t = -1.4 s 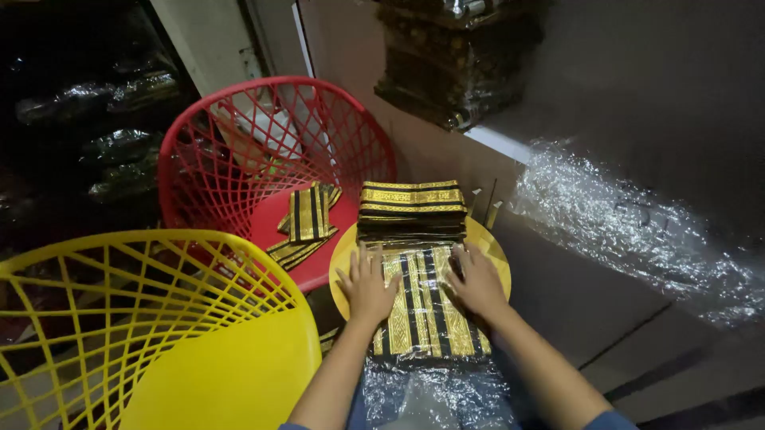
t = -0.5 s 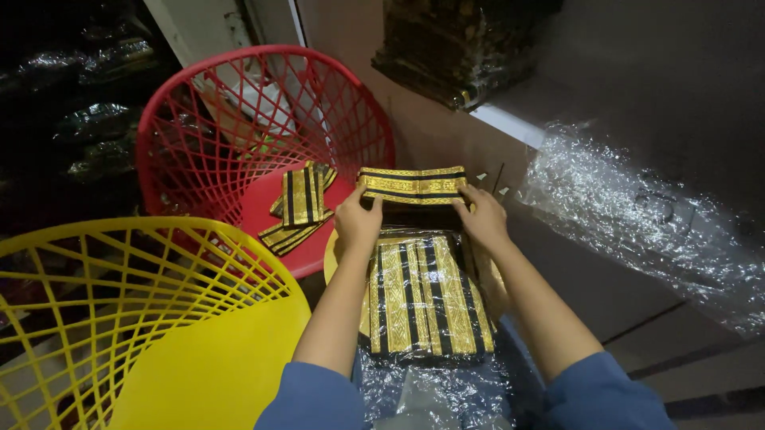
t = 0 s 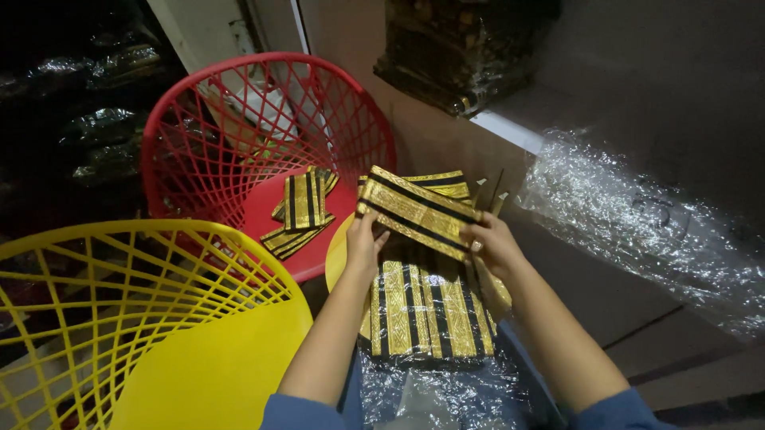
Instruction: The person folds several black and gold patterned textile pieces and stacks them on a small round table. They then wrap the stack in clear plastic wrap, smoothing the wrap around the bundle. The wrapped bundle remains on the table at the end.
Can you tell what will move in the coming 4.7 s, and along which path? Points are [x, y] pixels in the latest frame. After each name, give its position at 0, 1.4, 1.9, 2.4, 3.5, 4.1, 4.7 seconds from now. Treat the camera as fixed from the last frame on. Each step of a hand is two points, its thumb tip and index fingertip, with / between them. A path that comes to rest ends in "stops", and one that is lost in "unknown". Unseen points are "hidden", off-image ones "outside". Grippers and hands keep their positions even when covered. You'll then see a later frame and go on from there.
black and copper-gold folded textile: [418, 213] [474, 302] [494, 311] [495, 319] [555, 373] outside [430, 334]
left hand: [373, 212]/[376, 214] [456, 286]/[430, 247] [464, 322]/[455, 297] [451, 320]/[445, 298] [453, 423]/[458, 391] [450, 329]/[446, 324] [484, 398]/[481, 388]
right hand: [463, 230]/[464, 222] [490, 271]/[489, 251] [502, 272]/[505, 256] [512, 291]/[515, 270] [540, 333]/[512, 328] [535, 416]/[467, 373] [445, 312]/[442, 299]

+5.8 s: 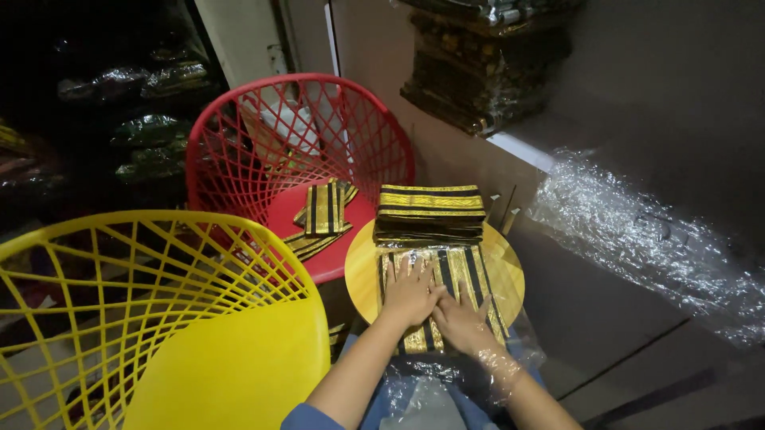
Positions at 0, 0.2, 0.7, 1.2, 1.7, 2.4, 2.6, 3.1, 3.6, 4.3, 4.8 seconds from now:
black and copper-gold folded textile: [410, 303] [422, 281] stops
black and gold striped folded textile: [430, 201] [430, 201] [430, 201] [430, 201] [436, 200] [447, 225] [459, 243] [459, 273] [459, 266] [477, 236] [457, 255]
left hand: [443, 288]/[431, 262] [442, 291]/[429, 262] [450, 296]/[428, 257] [403, 214]/[383, 190] [397, 209]/[384, 197] [406, 234]/[413, 232] [413, 272]/[422, 260] [458, 281]/[449, 262] [432, 254]/[436, 242] [466, 301]/[434, 258] [426, 268]/[428, 250]
right hand: [432, 308]/[434, 289] [439, 325]/[443, 298] [510, 388]/[512, 369] [471, 219]/[478, 189] [478, 214]/[480, 207] [488, 233]/[518, 212] [495, 243]/[528, 215] [471, 264]/[493, 224] [443, 277]/[439, 239] [492, 241]/[494, 231] [475, 282]/[467, 264]

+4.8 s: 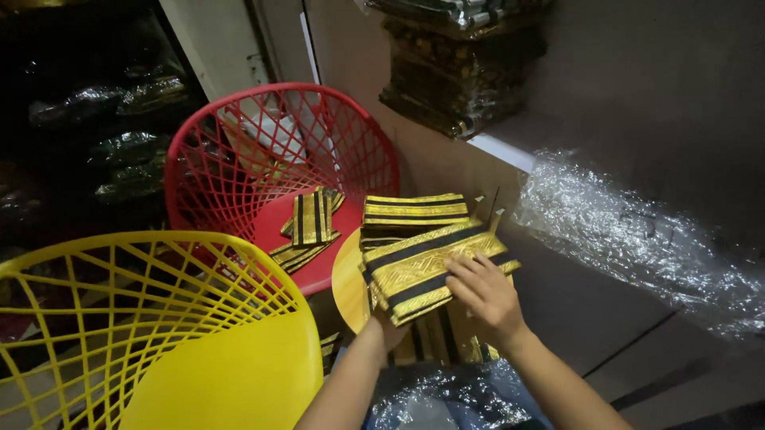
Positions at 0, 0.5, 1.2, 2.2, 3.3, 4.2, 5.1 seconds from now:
black and gold striped folded textile: [438, 270] [445, 280] [456, 277] [452, 275] [549, 372] [474, 342] [458, 296]
clear plastic bag: [439, 356] [439, 356] [439, 356] [439, 356] [430, 317] [438, 322] [443, 323]
left hand: [413, 280]/[414, 261] [394, 303]/[399, 271] [398, 310]/[402, 278] [439, 273]/[424, 257] [450, 368]/[448, 367] [494, 379]/[516, 351] [497, 394]/[524, 373]
right hand: [460, 294]/[450, 276] [451, 299]/[435, 281] [507, 254]/[512, 226] [477, 289]/[476, 277] [578, 364]/[534, 342] [511, 367]/[495, 361] [468, 349]/[500, 316]

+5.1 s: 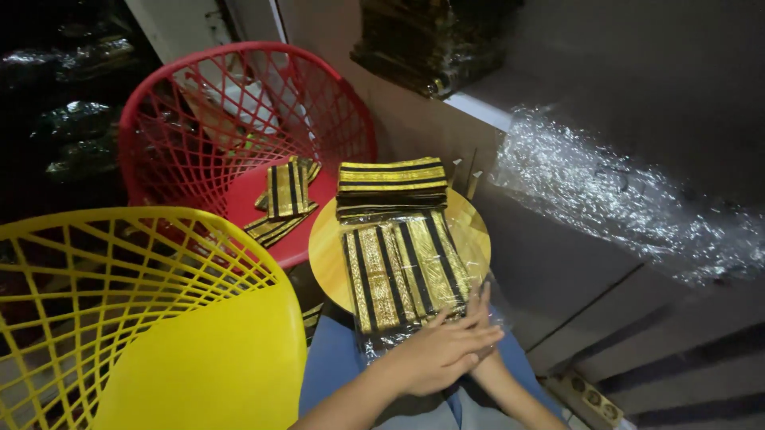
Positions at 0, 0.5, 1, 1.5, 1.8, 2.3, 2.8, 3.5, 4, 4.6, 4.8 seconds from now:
black and gold striped folded textile: [392, 177] [392, 177] [392, 177] [392, 177] [385, 176] [393, 174] [391, 175] [413, 179] [435, 244] [407, 217] [405, 225]
left hand: [473, 357]/[499, 335] [423, 312]/[418, 276] [386, 303]/[381, 263] [360, 197]/[345, 162] [355, 194]/[345, 182] [349, 185]/[332, 175] [355, 184]/[341, 175] [337, 169]/[368, 169] [420, 231]/[430, 221] [381, 214]/[400, 203] [379, 216]/[383, 188]
right hand: [447, 315]/[477, 282] [460, 372]/[470, 311] [518, 314]/[531, 280] [418, 194]/[424, 156] [419, 191]/[429, 173] [436, 182]/[445, 169] [432, 182]/[431, 179] [462, 177]/[465, 157] [440, 205]/[455, 161] [436, 285]/[410, 258] [445, 288]/[426, 262]

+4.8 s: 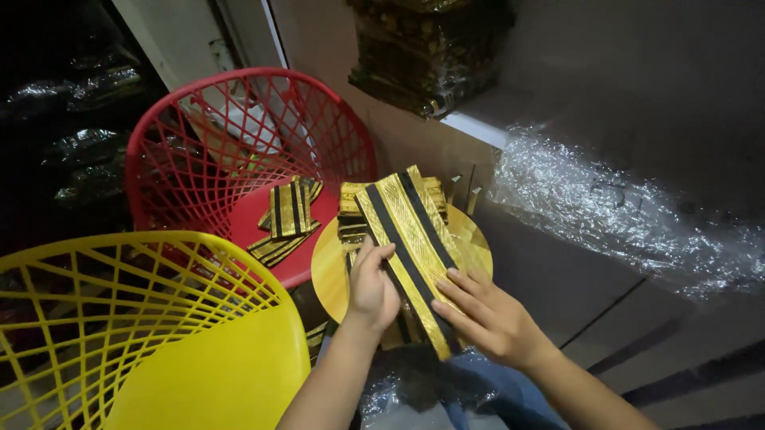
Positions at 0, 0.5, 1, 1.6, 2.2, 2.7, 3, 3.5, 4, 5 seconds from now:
black and gold striped folded textile: [416, 257] [471, 259] [486, 257] [526, 285] [484, 288] [563, 280] [554, 322] [506, 383] [448, 341] [386, 289]
clear plastic bag: [421, 370] [421, 370] [421, 370] [421, 370] [421, 370] [421, 370] [419, 304] [416, 306] [421, 297] [424, 315]
left hand: [388, 245]/[391, 215] [406, 254]/[395, 220] [427, 277]/[423, 245] [522, 343]/[529, 288] [474, 259]/[460, 226] [476, 416]/[497, 340] [473, 348]/[479, 339] [444, 288]/[440, 282] [472, 335]/[478, 324] [430, 283]/[410, 247]
right hand: [458, 320]/[437, 295] [527, 271]/[525, 257] [551, 261]/[564, 243] [538, 280]/[527, 272] [495, 301]/[504, 272] [575, 287]/[570, 265] [569, 320]/[546, 301] [530, 381]/[493, 359] [469, 339]/[462, 332] [403, 306]/[406, 276]

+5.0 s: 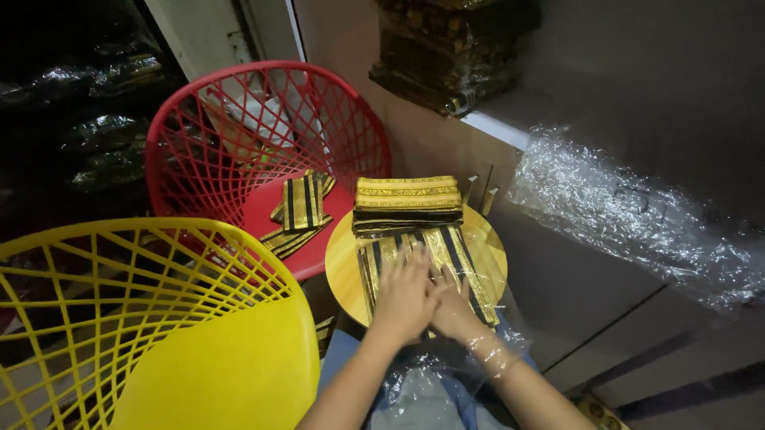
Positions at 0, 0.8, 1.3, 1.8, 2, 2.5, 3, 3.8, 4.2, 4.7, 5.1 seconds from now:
orange and gold folded textile: [408, 192] [408, 192] [408, 192] [408, 192] [408, 192] [408, 192] [408, 192] [411, 206] [422, 241] [462, 275] [463, 285]
left hand: [443, 282]/[424, 246] [429, 286]/[410, 252] [430, 304]/[406, 270] [419, 270]/[393, 240] [418, 270]/[394, 239] [421, 271]/[401, 237] [391, 224]/[383, 194] [371, 213]/[357, 202] [398, 215]/[378, 191] [449, 257]/[425, 212] [439, 254]/[410, 207]
right hand: [413, 304]/[417, 274] [474, 429]/[459, 388] [433, 290]/[432, 263] [440, 270]/[445, 241] [442, 268]/[451, 238] [446, 269]/[457, 238] [442, 213]/[449, 189] [448, 212]/[446, 209] [460, 226]/[458, 212] [483, 255]/[507, 214] [479, 262]/[510, 214]

